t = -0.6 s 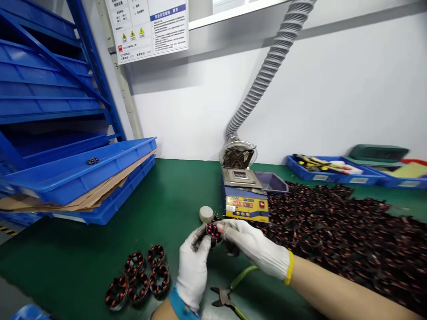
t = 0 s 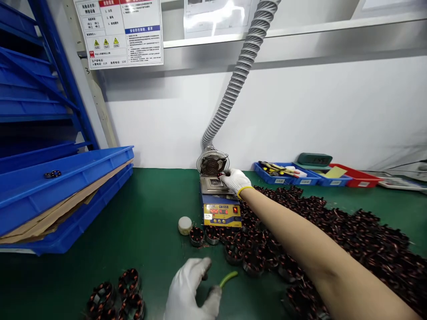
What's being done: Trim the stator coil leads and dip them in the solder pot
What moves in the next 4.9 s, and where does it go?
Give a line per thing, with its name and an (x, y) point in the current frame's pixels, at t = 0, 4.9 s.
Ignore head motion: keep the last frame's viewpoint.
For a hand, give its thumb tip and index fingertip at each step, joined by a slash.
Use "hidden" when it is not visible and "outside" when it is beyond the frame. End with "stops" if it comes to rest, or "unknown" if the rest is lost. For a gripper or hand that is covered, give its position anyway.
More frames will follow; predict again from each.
left hand: (206, 286)/(209, 261) (25, 189)/(4, 178)

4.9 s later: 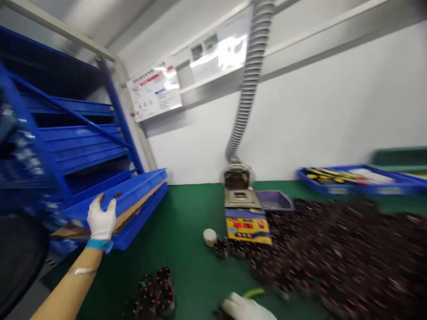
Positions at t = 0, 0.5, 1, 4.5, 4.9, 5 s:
copper-wound stator coil: (221, 248) (221, 248) hidden (224, 250) (224, 258) (234, 274)
left hand: (115, 202)/(107, 196) (291, 310)/(289, 287) (245, 253)/(239, 237) (216, 258)/(223, 240) (232, 269)/(229, 265) (245, 289)/(240, 283)

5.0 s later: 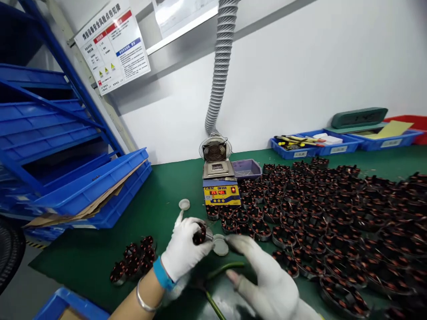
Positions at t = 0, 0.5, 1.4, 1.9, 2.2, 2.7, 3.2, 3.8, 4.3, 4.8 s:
copper-wound stator coil: (202, 234) (214, 264) (217, 273) (203, 309) (190, 283) (186, 278) (212, 257) (231, 278) (238, 271) (238, 274)
left hand: (209, 243)/(205, 240) (217, 261)/(211, 261) (234, 281)/(216, 270) (216, 296)/(219, 281) (184, 229)/(189, 256) (179, 230)/(192, 253) (216, 272)/(216, 241) (199, 248)/(204, 230) (203, 279)/(194, 281) (191, 234)/(193, 253)
right hand: (232, 272)/(223, 248) (218, 255)/(214, 259) (222, 259)/(222, 271) (208, 291)/(204, 302) (206, 267)/(193, 281) (201, 258)/(191, 272) (243, 263)/(240, 262) (239, 292)/(222, 254) (261, 289)/(233, 251) (256, 289)/(232, 253)

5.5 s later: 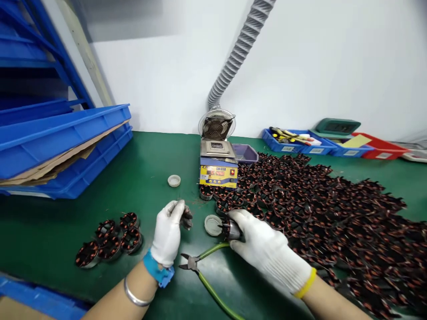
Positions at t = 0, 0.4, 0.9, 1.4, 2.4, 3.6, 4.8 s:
copper-wound stator coil: (231, 229) (225, 224) (219, 213) (225, 165) (221, 127) (270, 171) hidden
left hand: (185, 200)/(185, 213) (189, 203)/(189, 216) (188, 205)/(191, 218) (196, 216)/(196, 209) (223, 244)/(214, 224) (210, 237)/(214, 225) unknown
right hand: (240, 240)/(228, 217) (234, 235)/(227, 219) (230, 217)/(218, 208) (230, 171)/(218, 163) (214, 132)/(222, 134) (265, 167)/(266, 149) (224, 239)/(218, 208)

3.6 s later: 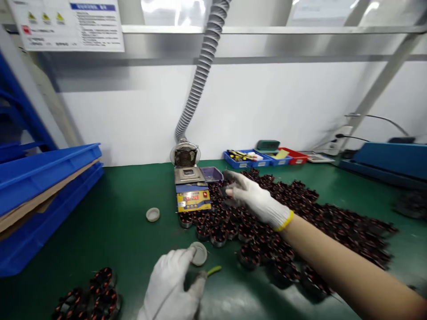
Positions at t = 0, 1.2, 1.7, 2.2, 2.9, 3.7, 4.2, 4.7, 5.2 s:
copper-wound stator coil: (229, 193) hidden (244, 316) stops
copper-wound stator coil: hidden (199, 257) (192, 274) (186, 297) (199, 270) (222, 264) (224, 254) (207, 251) (204, 238)
right hand: (226, 189)/(225, 173) (207, 267)/(197, 236) (195, 246)/(195, 252) (193, 265)/(197, 275) (226, 254)/(222, 249) (232, 270)/(218, 249) (236, 263)/(219, 239) (214, 259)/(209, 244) (209, 243)/(201, 234)

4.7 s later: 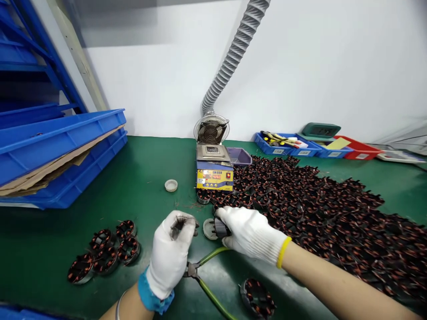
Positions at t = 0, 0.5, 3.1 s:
copper-wound stator coil: (222, 228) (221, 216) (256, 270)
left hand: (192, 218)/(194, 227) (194, 222)/(196, 229) (208, 235)/(206, 218)
right hand: (229, 237)/(225, 222) (226, 221)/(219, 211) (291, 307)/(262, 254)

